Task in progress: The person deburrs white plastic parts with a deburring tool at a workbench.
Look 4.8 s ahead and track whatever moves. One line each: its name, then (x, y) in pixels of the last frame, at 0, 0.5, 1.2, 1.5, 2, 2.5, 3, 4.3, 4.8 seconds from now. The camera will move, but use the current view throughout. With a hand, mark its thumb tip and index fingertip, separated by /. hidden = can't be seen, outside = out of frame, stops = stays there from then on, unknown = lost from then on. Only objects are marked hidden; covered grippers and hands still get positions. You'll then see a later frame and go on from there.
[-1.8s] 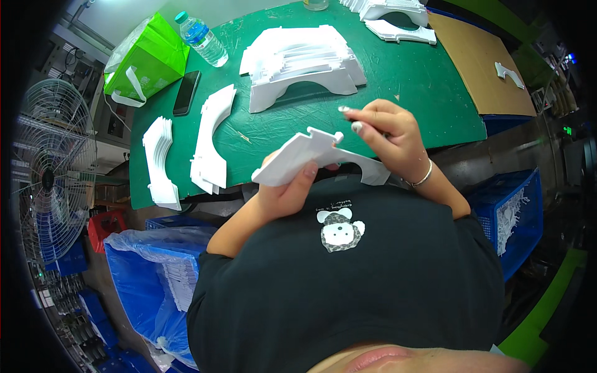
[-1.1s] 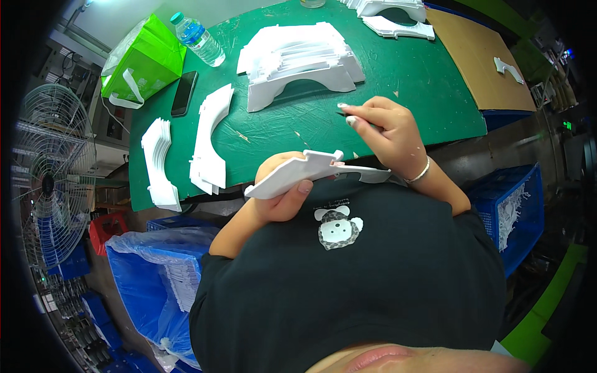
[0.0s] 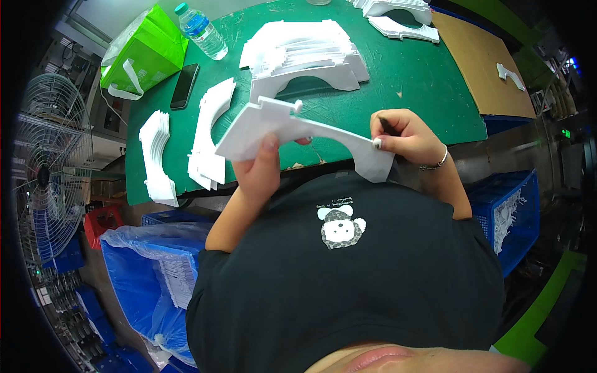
white arched plastic part: (315, 129) (276, 72) (298, 56) (314, 60) (351, 81) (237, 83) (257, 115) (295, 149) (272, 142)
black deburring tool: (387, 127) (337, 93) (340, 112) (339, 126) (346, 151) (359, 125) (355, 58) (343, 94) (334, 96)
left hand: (268, 138)/(281, 113) (286, 78)/(295, 80) (297, 71)/(304, 64) (310, 74)/(320, 63) (338, 98)/(350, 81) (248, 75)/(276, 84) (254, 102)/(273, 64) (316, 123)/(319, 92) (311, 123)/(310, 94)
right hand: (374, 144)/(373, 142) (337, 101)/(329, 99) (322, 128)/(335, 120) (323, 143)/(341, 131) (328, 165)/(342, 164) (352, 92)/(342, 118) (342, 63)/(332, 73) (325, 97)/(330, 103) (321, 101)/(330, 112)

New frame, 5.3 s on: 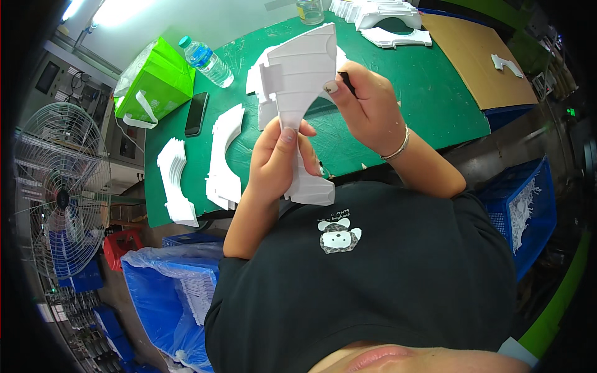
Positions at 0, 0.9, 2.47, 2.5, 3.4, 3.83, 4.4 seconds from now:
white arched plastic part: (290, 126) (303, 114) (214, 167) (214, 167) (232, 154) (230, 156) hidden
black deburring tool: (348, 83) (367, 83) (379, 98) (378, 98) (352, 122) stops
stack of white plastic parts: (219, 157) (219, 157) (219, 157) (219, 157) (220, 152) (224, 153) (217, 144)
left hand: (286, 127)/(309, 129) (288, 131)/(293, 121) (213, 172)/(216, 163) (213, 174)/(216, 166) (240, 149)/(208, 142) (230, 147)/(216, 141) (215, 147)/(211, 142)
right hand: (325, 88)/(341, 90) (348, 88)/(359, 88) (332, 95)/(333, 87) (331, 93)/(331, 86) (330, 125)/(337, 120) stops

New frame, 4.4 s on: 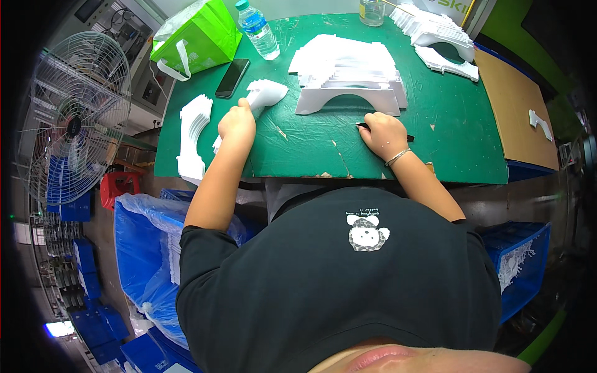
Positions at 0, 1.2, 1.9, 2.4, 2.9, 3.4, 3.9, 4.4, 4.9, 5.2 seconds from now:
black deburring tool: (384, 131) (402, 104) (387, 122) (363, 141) (372, 142) (363, 145) (371, 155) (379, 148) (411, 147) (399, 137)
white arched plastic part: (348, 90) (339, 89) (333, 125) (346, 153) (346, 161) (347, 161) (347, 170) (346, 179) (337, 145) (331, 139)
stack of white plastic parts: (246, 112) (239, 112) (252, 129) stops
left hand: (242, 114)/(239, 108) (238, 108)/(234, 103) (311, 126)/(325, 115) (326, 157)/(343, 140) (325, 170)/(344, 154) (323, 165)/(343, 152) (327, 177)/(346, 161) (341, 197)/(356, 186) (298, 146)/(309, 121) (293, 140)/(307, 115)
right hand: (362, 126)/(372, 127) (374, 98)/(375, 85) (380, 131)/(372, 122) (366, 143)/(353, 126) (374, 145)/(360, 127) (369, 149)/(356, 132) (380, 160)/(358, 145) (374, 150)/(359, 141) (391, 165)/(402, 164) (391, 150)/(386, 149)

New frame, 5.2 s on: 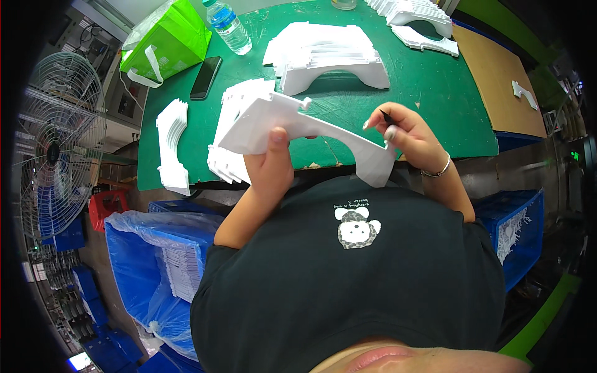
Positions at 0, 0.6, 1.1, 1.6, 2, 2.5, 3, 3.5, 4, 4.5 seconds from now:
black deburring tool: (388, 118) (364, 141) (364, 129) (398, 127) (352, 118) (356, 150) (359, 162) (356, 142) (376, 115) (396, 69)
white arched plastic part: (319, 128) (328, 156) (336, 166) (314, 124) (290, 93) (319, 86) (359, 94) (329, 81) (285, 100) (277, 133)
left hand: (276, 134)/(288, 106) (314, 174)/(313, 146) (315, 191)/(326, 154) (259, 133)/(262, 98) (308, 96)/(315, 87) (341, 100)/(340, 86) (372, 120)/(375, 90) (350, 94)/(348, 85) (328, 86)/(331, 106) (282, 120)/(322, 86)
right hand: (381, 133)/(375, 132) (373, 145)/(359, 138) (363, 131)/(351, 129) (379, 146)/(381, 145) (350, 125)/(342, 126) (344, 166)/(355, 154) (345, 178)/(361, 170) (339, 159)/(345, 157) (355, 126)/(352, 117) (387, 71)/(377, 82)

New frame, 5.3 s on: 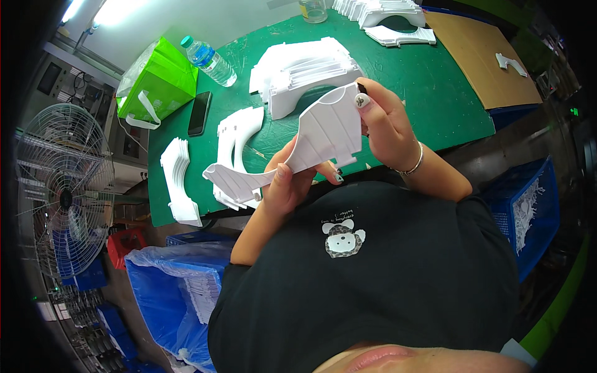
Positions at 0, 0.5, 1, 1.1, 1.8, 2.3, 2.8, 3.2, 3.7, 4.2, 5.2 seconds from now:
black deburring tool: (363, 90) (366, 101) (363, 95) (369, 96) (334, 116) (338, 119) (335, 104) (317, 128) (366, 93) (374, 105) (373, 119)
white arched plastic part: (278, 172) (281, 172) (279, 176) (283, 174) (300, 182) (284, 171) (287, 136) (292, 135) (308, 134) (313, 143) (317, 154)
left hand: (276, 167)/(320, 125) (279, 170)/(322, 134) (281, 169)/(319, 130) (292, 167)/(311, 125) (315, 159)/(317, 128) (308, 145)/(302, 131) (277, 132)/(301, 144) (282, 133)/(309, 148) (306, 152)/(303, 134) (298, 160)/(299, 138) (299, 167)/(302, 145)
right hand: (358, 100)/(345, 107) (356, 114)/(349, 120) (353, 106)/(349, 116) (352, 103)/(353, 112) (320, 121)/(335, 132) (323, 124)/(334, 134) (313, 116)/(335, 111) (308, 130)/(324, 129) (346, 101)/(364, 102) (353, 117)/(379, 114) (352, 131)/(382, 127)

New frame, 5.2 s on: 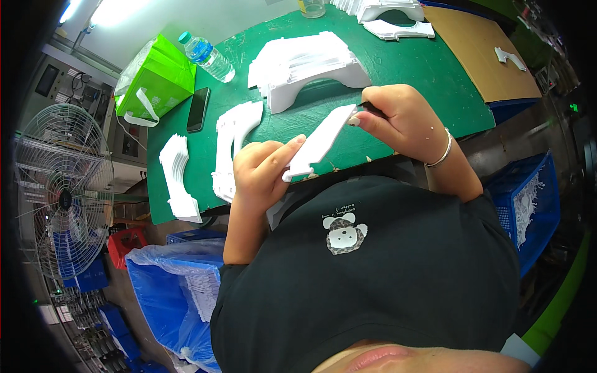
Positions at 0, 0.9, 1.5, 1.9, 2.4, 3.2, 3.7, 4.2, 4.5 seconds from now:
black deburring tool: (373, 109) (371, 103) (337, 91) (330, 112) (333, 112) (354, 114) (354, 112) (353, 81) (347, 92)
white arched plastic part: (317, 145) (288, 137) (258, 152) (282, 145) (298, 148) (297, 152) (298, 152) (289, 180) (254, 144)
left hand: (299, 160)/(302, 136) (272, 148)/(273, 128) (251, 159)/(253, 148) (275, 157)/(271, 135) (290, 159)/(283, 134) (288, 163)/(283, 138) (286, 161)/(285, 138) (303, 186)/(305, 168) (247, 158)/(262, 153)
right hand: (352, 121)/(383, 117) (353, 115)/(382, 112) (318, 103)/(334, 99) (311, 128)/(332, 122) (317, 125)/(340, 121) (334, 130)/(357, 137) (326, 134)/(363, 129) (332, 98)/(355, 95) (330, 103)/(350, 102)

